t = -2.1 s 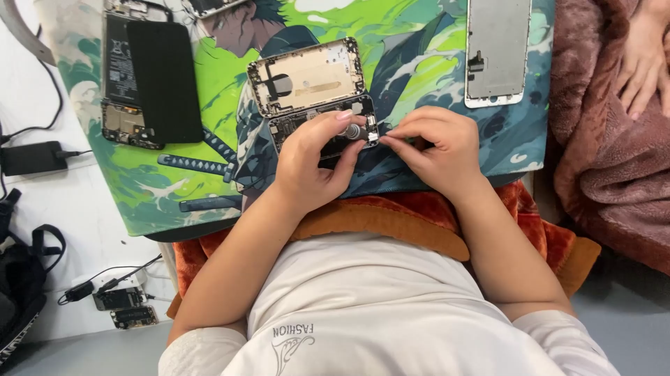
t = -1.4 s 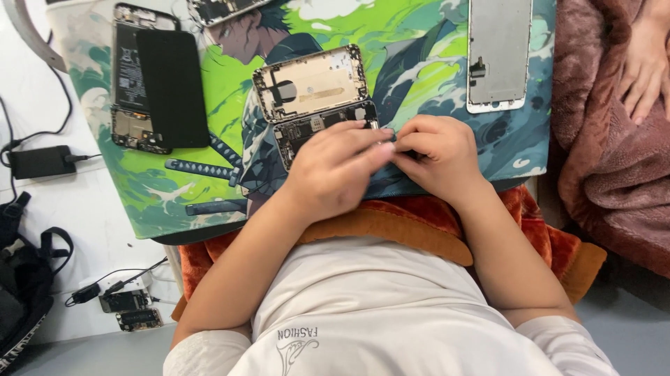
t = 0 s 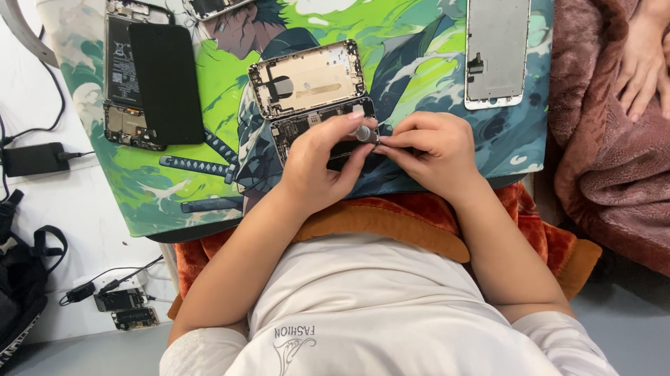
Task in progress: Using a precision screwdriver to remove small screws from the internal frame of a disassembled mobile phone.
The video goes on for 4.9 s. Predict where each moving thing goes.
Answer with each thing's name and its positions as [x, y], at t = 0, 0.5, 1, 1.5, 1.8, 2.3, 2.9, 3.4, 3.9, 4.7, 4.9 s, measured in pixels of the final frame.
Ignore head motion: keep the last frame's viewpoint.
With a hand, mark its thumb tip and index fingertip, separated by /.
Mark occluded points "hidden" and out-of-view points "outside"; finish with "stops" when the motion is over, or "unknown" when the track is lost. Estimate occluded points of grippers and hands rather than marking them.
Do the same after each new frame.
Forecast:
silver precision screwdriver: [364, 134] [363, 136] [366, 138] [367, 143] [353, 138] [218, 94] [227, 93] [228, 92] [279, 90] [301, 79] [300, 76]
left hand: [370, 146]/[362, 114] [371, 143]/[355, 118] [375, 144]/[363, 121] [374, 147]/[362, 133] [366, 144]/[342, 124] [226, 100]/[160, 90] [236, 97]/[173, 83] [235, 97]/[173, 84] [257, 102]/[228, 84] [274, 96]/[254, 82] [272, 93]/[253, 79]
right hand: [381, 138]/[383, 141] [385, 133]/[384, 137] [383, 136]/[383, 140] [385, 136]/[382, 142] [386, 136]/[384, 141] [338, 124]/[352, 126] [297, 94]/[310, 85] [306, 77]/[311, 82] [324, 88]/[324, 87] [345, 60]/[351, 74] [343, 65]/[346, 64]

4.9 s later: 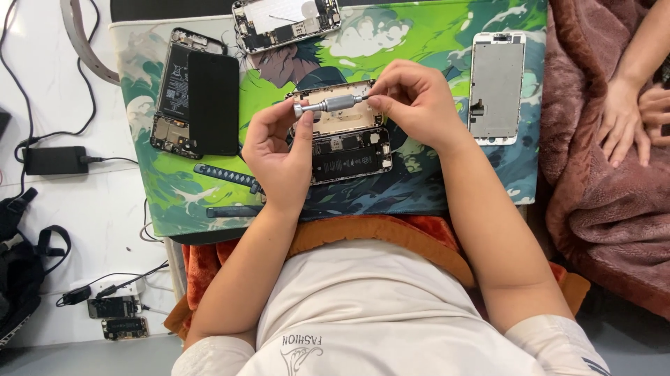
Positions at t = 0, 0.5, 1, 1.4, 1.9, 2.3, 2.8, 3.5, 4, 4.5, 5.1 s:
silver precision screwdriver: [334, 103] [335, 101] [382, 117] [401, 128] [418, 92] [416, 95] [419, 93] [408, 102] [400, 98] [377, 81] [318, 122]
black lap desk with green anime mat: [332, 111] [332, 111] [318, 109] [329, 109] [334, 97] [340, 99] [335, 93] [335, 102] [331, 95] [328, 76] [328, 76]
left hand: [308, 116]/[294, 103] [310, 107]/[292, 93] [147, 132]/[122, 102] [159, 126]/[137, 96] [159, 112]/[136, 85] [162, 116]/[147, 90] [155, 114]/[132, 85] [168, 126]/[141, 99] [154, 116]/[131, 91] [200, 122]/[187, 97] [307, 112]/[270, 82]
right hand: [367, 98]/[371, 97] [367, 95]/[369, 97] [406, 72]/[404, 81] [432, 82]/[428, 91] [446, 41]/[441, 50] [443, 42]/[436, 49] [444, 36]/[439, 45] [428, 50]/[425, 62] [428, 43]/[424, 53] [427, 76]/[418, 78] [365, 124]/[361, 125]

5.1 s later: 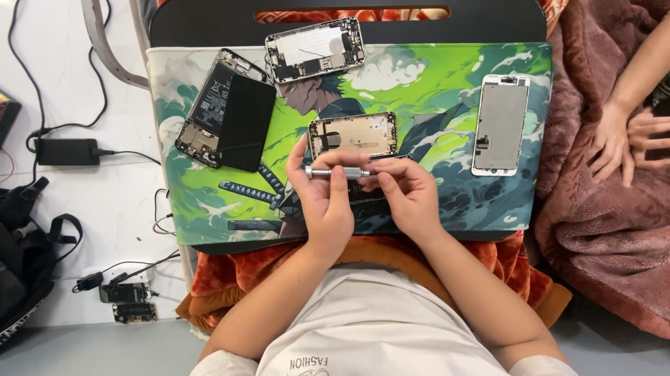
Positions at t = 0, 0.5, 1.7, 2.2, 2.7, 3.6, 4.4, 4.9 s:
silver precision screwdriver: [343, 172] [259, 166] hidden hidden hidden [265, 178] [302, 129] [319, 125]
open phone with black battery: [364, 185] [372, 181] [368, 183] [369, 183] [367, 183] [369, 175] [367, 167] [368, 170]
left hand: [336, 168]/[304, 139] [275, 155]/[243, 142] unknown
right hand: [384, 173]/[380, 173] [396, 179]/[402, 163] [368, 201]/[379, 158] [370, 199]/[380, 156] [368, 202]/[379, 155] [364, 198]/[379, 153] [373, 191]/[389, 144] [384, 192]/[410, 152]

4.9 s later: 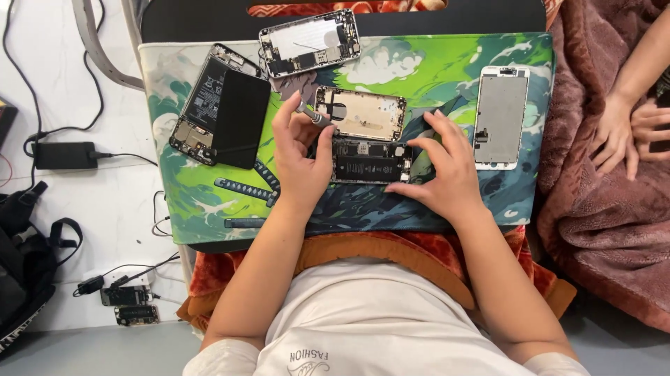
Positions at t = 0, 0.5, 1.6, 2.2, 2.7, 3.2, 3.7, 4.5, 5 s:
silver precision screwdriver: [315, 116] [319, 120] [293, 120] [316, 126] [337, 122] [336, 124] [333, 125] stops
left hand: [325, 129]/[291, 98] [330, 134]/[298, 100] [300, 125]/[255, 99] [329, 134]/[294, 114] [345, 130]/[325, 110] [344, 131]/[317, 110] [343, 134]/[314, 113] [341, 134]/[310, 113] [339, 133]/[307, 111]
right hand: [383, 185]/[408, 143] [371, 184]/[395, 125] [371, 178]/[385, 135] [370, 181]/[382, 137] [369, 182]/[382, 139] [354, 139]/[365, 126] [354, 128]/[359, 130] stops

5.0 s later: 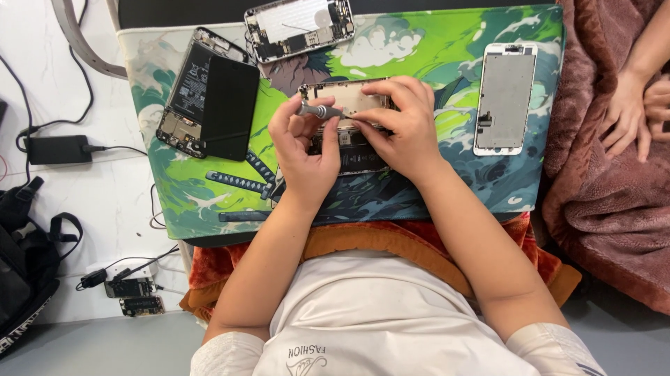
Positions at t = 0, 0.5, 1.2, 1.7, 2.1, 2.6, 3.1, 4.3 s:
silver precision screwdriver: [321, 111] [319, 111] [316, 113] [335, 127] [299, 110] [345, 130] [354, 128] hidden
left hand: [333, 120]/[297, 97] [332, 122]/[298, 103] [327, 121]/[293, 102] [343, 133]/[325, 115] [301, 111]/[263, 92] [352, 134]/[344, 119] [358, 135]/[351, 121] [393, 135]/[384, 141]
right hand: [353, 116]/[358, 118] [351, 119]/[356, 117] [376, 117]/[376, 113] [379, 170]/[401, 129] stops

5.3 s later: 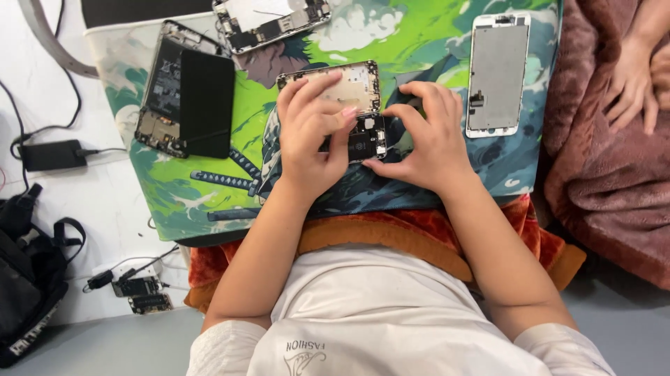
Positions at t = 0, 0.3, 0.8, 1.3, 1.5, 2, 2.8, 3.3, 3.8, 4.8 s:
silver precision screwdriver: hidden hidden hidden [317, 94] [318, 93] [353, 116] [355, 119] [354, 122] hidden hidden
left hand: [347, 116]/[349, 127] [362, 116]/[361, 123] [351, 116]/[351, 105] [329, 107]/[306, 81] [329, 106]/[307, 81] [359, 127]/[343, 106] [362, 131]/[345, 108] [358, 130]/[353, 111] [359, 131]/[364, 116] [361, 132]/[375, 138]
right hand: [364, 157]/[388, 113] [369, 155]/[388, 115] [368, 155]/[386, 114] [363, 160]/[386, 114] [366, 154]/[386, 114] [365, 120]/[369, 119] [366, 124]/[370, 124] [369, 161]/[390, 119] [367, 155]/[390, 119] [366, 154]/[391, 120]

